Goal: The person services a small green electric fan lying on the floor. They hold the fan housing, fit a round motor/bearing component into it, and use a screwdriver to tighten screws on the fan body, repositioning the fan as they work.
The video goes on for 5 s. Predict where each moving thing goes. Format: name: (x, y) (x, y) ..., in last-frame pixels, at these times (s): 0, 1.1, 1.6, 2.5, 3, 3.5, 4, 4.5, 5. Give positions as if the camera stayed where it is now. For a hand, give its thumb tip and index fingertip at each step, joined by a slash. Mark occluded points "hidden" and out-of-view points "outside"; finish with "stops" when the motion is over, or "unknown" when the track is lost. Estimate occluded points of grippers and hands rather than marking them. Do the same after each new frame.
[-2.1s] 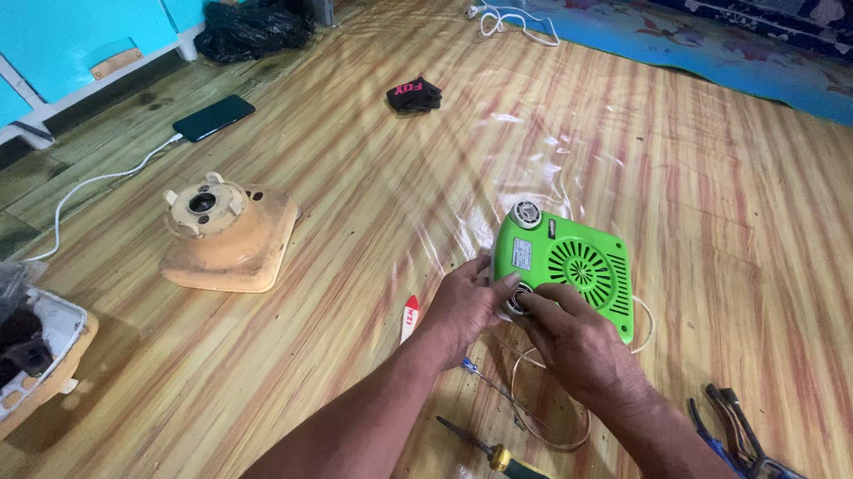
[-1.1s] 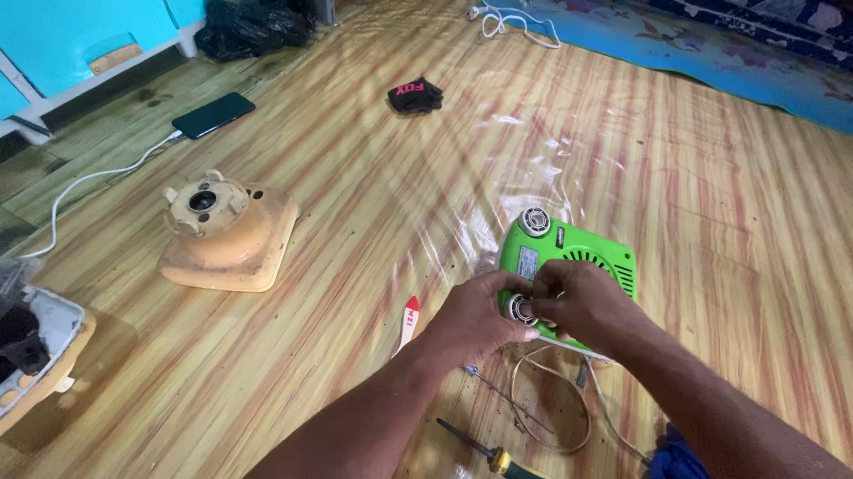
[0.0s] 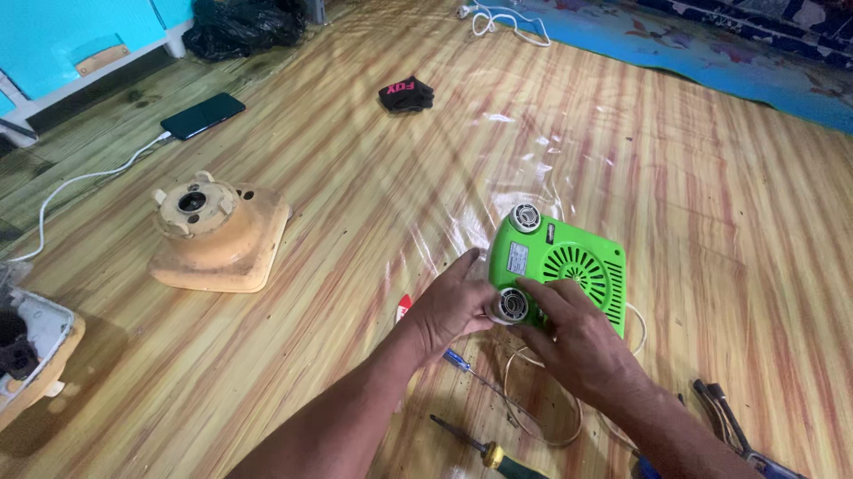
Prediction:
green and yellow screwdriver: (493, 456) (493, 456) (493, 456) (492, 446) (532, 388) (589, 315) (646, 323) (647, 252) (594, 217)
left hand: (500, 288)/(485, 258) (509, 299)/(495, 243) (491, 286)/(483, 257) (472, 412)/(476, 394) (490, 334)/(470, 355) (514, 282)/(519, 284) (531, 294)/(533, 285) (547, 314)/(541, 300) (498, 288)/(485, 275)
right hand: (517, 332)/(519, 278) (518, 310)/(517, 290) (535, 338)/(534, 325) (474, 464)/(481, 429) (551, 419)/(535, 372) (612, 323)/(622, 287) (638, 308)/(656, 264) (649, 221)/(674, 175) (573, 184)/(576, 141)

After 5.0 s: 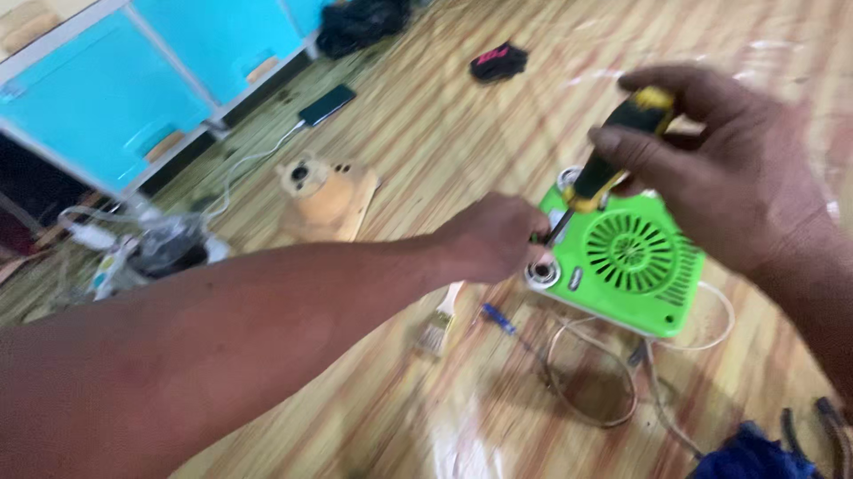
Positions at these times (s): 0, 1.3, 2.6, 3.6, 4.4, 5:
green and yellow screwdriver: (594, 178) (612, 239) (618, 246) (590, 250) (567, 241) (573, 242)
left hand: (548, 262)/(539, 247) (590, 281)/(567, 230) (573, 286)/(552, 232) (572, 292)/(552, 239) (570, 293)/(557, 243) (571, 278)/(560, 241)
right hand: (608, 141)/(627, 88) (675, 197)/(739, 151) (674, 234)/(730, 179) (634, 244)/(677, 193) (623, 240)/(660, 150) (621, 234)/(645, 170)

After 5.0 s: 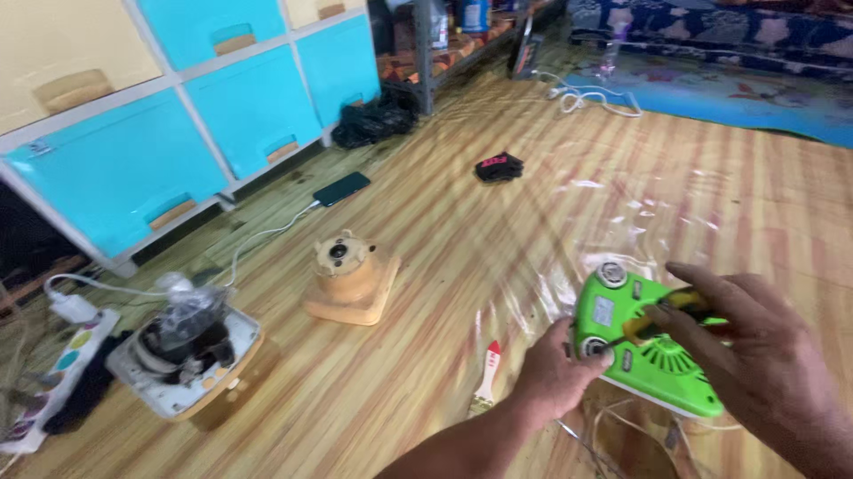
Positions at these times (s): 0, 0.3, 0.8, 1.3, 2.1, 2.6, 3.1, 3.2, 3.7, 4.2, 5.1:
left hand: (608, 360)/(586, 327) (606, 362)/(581, 324) (609, 364)/(585, 328) (607, 364)/(580, 326) (611, 378)/(580, 328) (613, 377)/(575, 324) (607, 377)/(591, 345) (609, 377)/(591, 345) (605, 378)/(588, 344) (609, 379)/(574, 327) (608, 380)/(577, 331)
right hand: (664, 321)/(674, 270) (665, 319)/(683, 263) (656, 319)/(660, 275) (667, 312)/(669, 263) (642, 331)/(633, 271) (656, 324)/(655, 257) (647, 339)/(659, 282) (645, 340)/(656, 293) (653, 330)/(655, 267) (645, 330)/(647, 282) (653, 341)/(641, 284)

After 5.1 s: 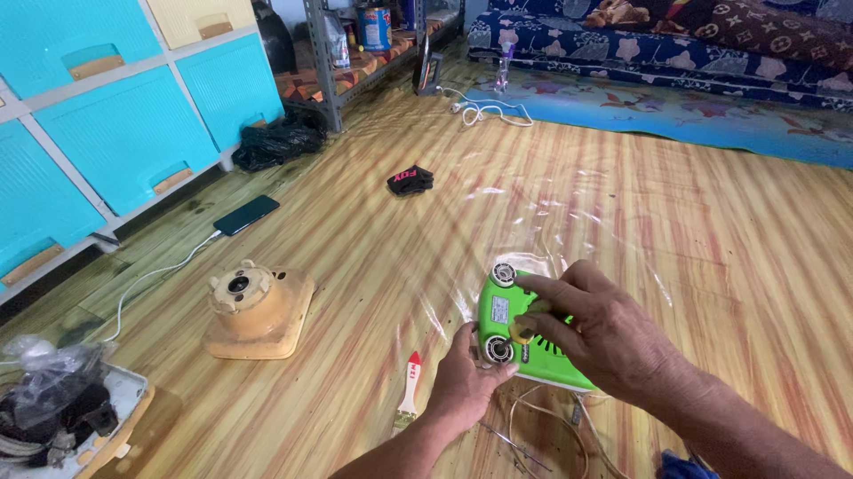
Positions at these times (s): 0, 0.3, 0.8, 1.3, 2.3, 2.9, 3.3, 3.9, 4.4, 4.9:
left hand: (513, 366)/(485, 325) (512, 367)/(484, 325) (515, 366)/(487, 324) (517, 366)/(487, 323) (518, 367)/(509, 329) (517, 366)/(512, 333) stops
right hand: (536, 324)/(524, 275) (530, 331)/(533, 282) (525, 336)/(513, 274) (527, 336)/(526, 296) (528, 339)/(533, 294) (527, 338)/(528, 292) (517, 340)/(504, 291) (527, 337)/(514, 285) (534, 347)/(520, 296) (535, 351)/(519, 299)

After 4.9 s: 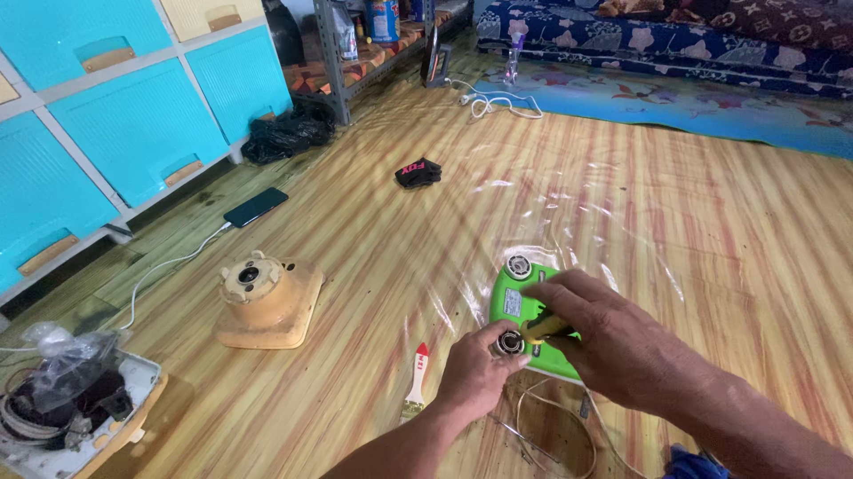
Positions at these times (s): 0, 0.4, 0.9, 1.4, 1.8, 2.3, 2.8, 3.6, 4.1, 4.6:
green fan housing: (544, 321) (542, 322) (539, 321) (550, 319) (547, 318) (525, 296) (529, 305) (544, 310) (545, 311) (549, 317)
green and yellow screwdriver: (542, 329) (544, 328) (546, 325) (569, 323) (599, 366) (599, 372) (596, 376) (597, 375) (596, 387) (589, 391)
round white bearing component: (510, 342) (509, 344) (505, 344) (499, 332) (492, 324) (475, 314) (474, 319) (494, 268) (501, 264) (522, 259)
left hand: (527, 359)/(519, 331) (527, 361)/(516, 332) (522, 360)/(513, 332) (512, 347)/(506, 319) (503, 336)/(473, 297) (529, 339)/(469, 321) (553, 341)/(547, 348) (521, 328)/(502, 315) (532, 336)/(511, 324) (528, 335)/(512, 312)
right hand: (544, 344)/(529, 291) (544, 337)/(540, 286) (543, 335)/(544, 291) (582, 338)/(600, 317) (593, 383)/(603, 364) (584, 388)/(585, 334) (579, 396)/(578, 351) (565, 379)/(585, 355) (562, 393)/(578, 363) (567, 385)/(569, 376)

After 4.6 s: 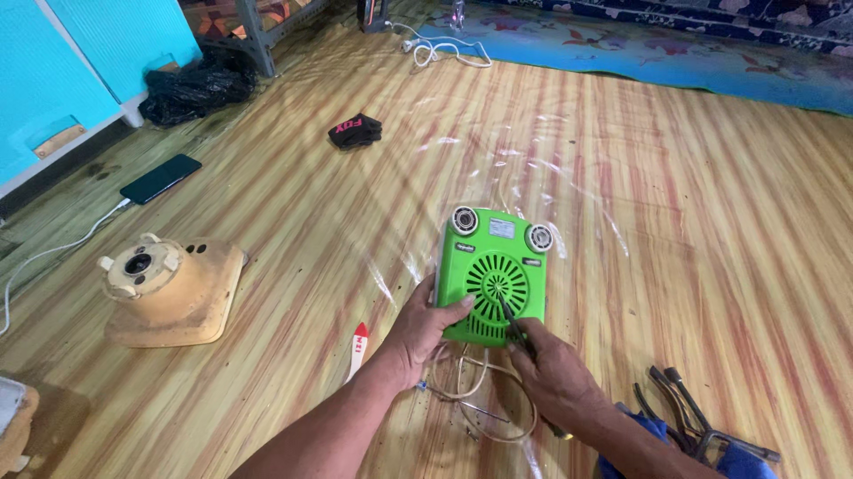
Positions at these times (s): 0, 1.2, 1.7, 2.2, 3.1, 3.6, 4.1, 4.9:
green fan housing: (493, 279) (497, 279) (506, 300) (490, 284) (491, 278) (494, 283) stops
green and yellow screwdriver: (530, 357) (495, 473) stops
round white bearing component: (464, 220) (474, 215) (509, 242) (459, 223) (473, 214) (487, 220) stops
left hand: (471, 301)/(456, 277) (471, 295)/(463, 284) (476, 321)/(460, 298) (459, 299)/(460, 306) (457, 312)/(456, 279) (452, 322)/(446, 271) (453, 324)/(444, 272) (452, 326)/(437, 275)
right hand: (513, 347)/(516, 338) (478, 463)/(476, 442) (477, 404)/(485, 401) (493, 305)/(493, 302) (466, 295)/(462, 285) (454, 305)/(453, 298) (445, 306)/(441, 300) (454, 315)/(440, 304)

